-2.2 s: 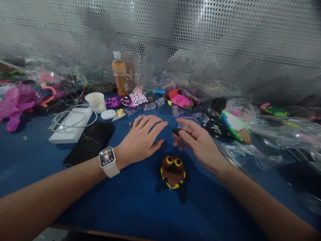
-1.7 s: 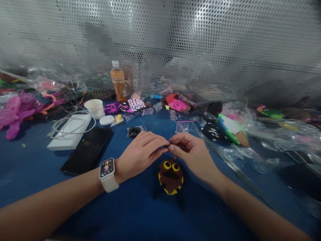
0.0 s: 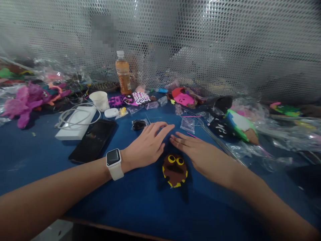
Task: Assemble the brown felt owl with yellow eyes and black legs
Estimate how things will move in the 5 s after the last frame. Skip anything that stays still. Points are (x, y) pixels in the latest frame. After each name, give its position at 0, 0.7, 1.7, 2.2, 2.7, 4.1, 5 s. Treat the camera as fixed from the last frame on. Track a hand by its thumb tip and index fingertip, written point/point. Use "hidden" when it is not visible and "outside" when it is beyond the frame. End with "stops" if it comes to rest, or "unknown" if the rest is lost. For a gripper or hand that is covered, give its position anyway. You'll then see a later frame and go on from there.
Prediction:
left hand: (163, 143)/(175, 127) (163, 142)/(175, 128) (163, 144)/(172, 130) (163, 144)/(172, 131) (164, 145)/(171, 131) (166, 146)/(176, 134) (169, 142)/(171, 138)
right hand: (191, 154)/(171, 142) (203, 166)/(183, 144) (195, 162)/(173, 143) (199, 160)/(177, 149) (187, 149)/(177, 143) (179, 142)/(174, 141) (174, 142)/(170, 138)

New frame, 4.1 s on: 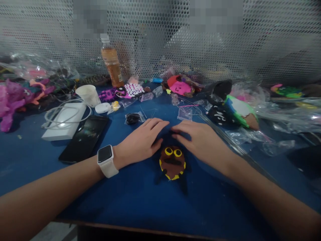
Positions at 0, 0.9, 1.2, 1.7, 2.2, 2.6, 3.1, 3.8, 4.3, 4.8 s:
black clay strip: (173, 133) (167, 131) (166, 131) (167, 132) (164, 132) (167, 129) (172, 139) (173, 141) stops
left hand: (161, 138)/(171, 125) (165, 134)/(167, 129) (165, 134)/(167, 129) (168, 137)/(167, 135) (167, 134)/(168, 132) (164, 132)/(168, 128) (167, 140)/(169, 137) (166, 139)/(170, 139) stops
right hand: (175, 133)/(171, 133) (170, 134)/(166, 129) (171, 132)/(167, 129) (172, 135)/(167, 132) (172, 135)/(168, 132) (175, 132)/(171, 128) (179, 138)/(177, 138) (183, 143)/(178, 143) stops

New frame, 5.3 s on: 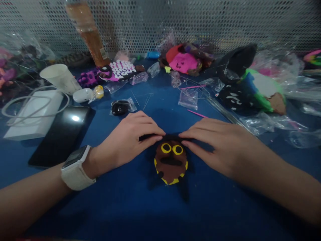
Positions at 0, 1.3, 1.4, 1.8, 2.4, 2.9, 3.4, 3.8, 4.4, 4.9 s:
brown owl figure with yellow eyes: (171, 162) (171, 162) (171, 162) (171, 162) (171, 162) (171, 162) (171, 162) (171, 162) (173, 169) (173, 153)
black clay strip: (171, 137) (172, 138) (172, 138) (172, 138) (172, 137) (171, 137) (170, 136) (170, 137) (171, 143) (174, 131)
left hand: (161, 136)/(165, 137) (160, 137)/(159, 141) (159, 137)/(158, 141) (161, 136)/(149, 147) (157, 141)/(156, 147) (155, 138)/(164, 143) (154, 139)/(170, 142) (153, 138)/(171, 142) (158, 138)/(169, 141) (169, 132)/(169, 130)
right hand: (187, 140)/(179, 141) (191, 144)/(185, 144) (190, 144)/(186, 145) (194, 147)/(187, 151) (194, 149)/(189, 152) (191, 142)/(178, 140) (190, 141)/(170, 138) (189, 140)/(171, 139) (182, 142)/(171, 140) (184, 131)/(177, 128)

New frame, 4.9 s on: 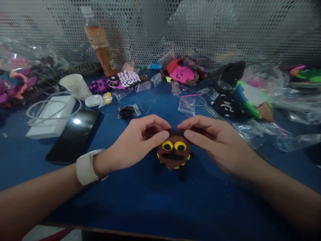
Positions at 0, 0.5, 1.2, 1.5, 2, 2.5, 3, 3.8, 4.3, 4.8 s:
brown owl figure with yellow eyes: (174, 152) (173, 131) (176, 130) (176, 131) (175, 132) (176, 135) (174, 139) (171, 145) (169, 160) (171, 160)
black clay strip: (175, 133) (172, 113) (174, 111) (174, 111) (174, 112) (174, 114) (172, 119) (168, 125) (166, 138) (168, 137)
small clear bag of black clay: (128, 112) (128, 112) (128, 112) (128, 112) (128, 112) (128, 112) (128, 112) (128, 112) (139, 117) (154, 125)
left hand: (170, 133)/(170, 132) (162, 119)/(165, 118) (165, 121)/(165, 126) (165, 122)/(165, 126) (165, 122)/(168, 126) (164, 123)/(167, 127) (165, 126)/(168, 129) (165, 123)/(166, 132) (143, 117)/(143, 109) (158, 128)/(166, 109)
right hand: (182, 133)/(177, 130) (181, 129)/(176, 110) (186, 126)/(182, 107) (184, 126)/(182, 114) (185, 127)/(185, 116) (185, 131)/(183, 117) (182, 134)/(180, 122) (178, 138)/(175, 122) (175, 148)/(172, 127) (181, 135)/(176, 125)

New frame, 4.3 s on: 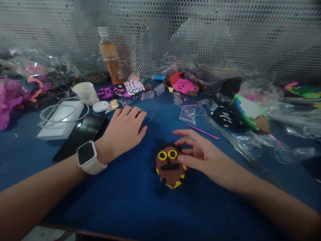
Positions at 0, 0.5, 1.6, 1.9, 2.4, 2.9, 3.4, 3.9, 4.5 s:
small clear bag of black clay: (144, 125) (157, 132) (166, 142) (165, 143) (169, 148) (152, 123) stops
tiny black clay piece: hidden hidden hidden hidden hidden (195, 122) (182, 135) (163, 135) (166, 137)
left hand: (146, 124)/(146, 117) (160, 135)/(169, 118) (169, 144)/(172, 136) (169, 148)/(171, 138) (172, 150)/(172, 144) (150, 126)/(152, 123) (149, 127)/(153, 125) stops
right hand: (176, 155)/(173, 134) (182, 143)/(178, 133) (179, 141)/(179, 141) (178, 144)/(174, 145) (180, 147)/(175, 148) (198, 123)/(196, 120) (184, 136)/(178, 133) (164, 135)/(166, 138) (170, 137)/(164, 137)

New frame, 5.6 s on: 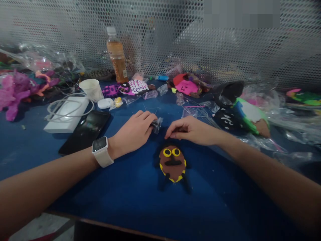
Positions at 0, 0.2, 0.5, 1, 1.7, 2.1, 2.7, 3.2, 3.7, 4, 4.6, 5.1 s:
small clear bag of black clay: (156, 124) (156, 124) (156, 125) (156, 124) (154, 123) (148, 117) stops
tiny black clay piece: (167, 138) (167, 137) (168, 137) (168, 135) (170, 127) (171, 121) (170, 123) (167, 123) (164, 127) stops
left hand: (151, 126)/(156, 123) (151, 125)/(156, 123) (151, 126)/(156, 124) (151, 126)/(156, 124) (150, 125)/(156, 119) (162, 140)/(170, 142) (164, 143)/(172, 143) (163, 136)/(164, 130) (164, 136)/(163, 130) (163, 132)/(161, 130) (164, 132)/(162, 134) (160, 128)/(168, 130)
right hand: (170, 136)/(166, 139) (171, 137)/(167, 139) (171, 137)/(167, 138) (170, 137)/(166, 135) (170, 127)/(169, 125) (172, 120)/(171, 117) (170, 121)/(171, 119) (167, 124)/(168, 120) (162, 129)/(164, 126) (163, 129)/(163, 127) (165, 133)/(163, 129) (164, 131)/(164, 124)

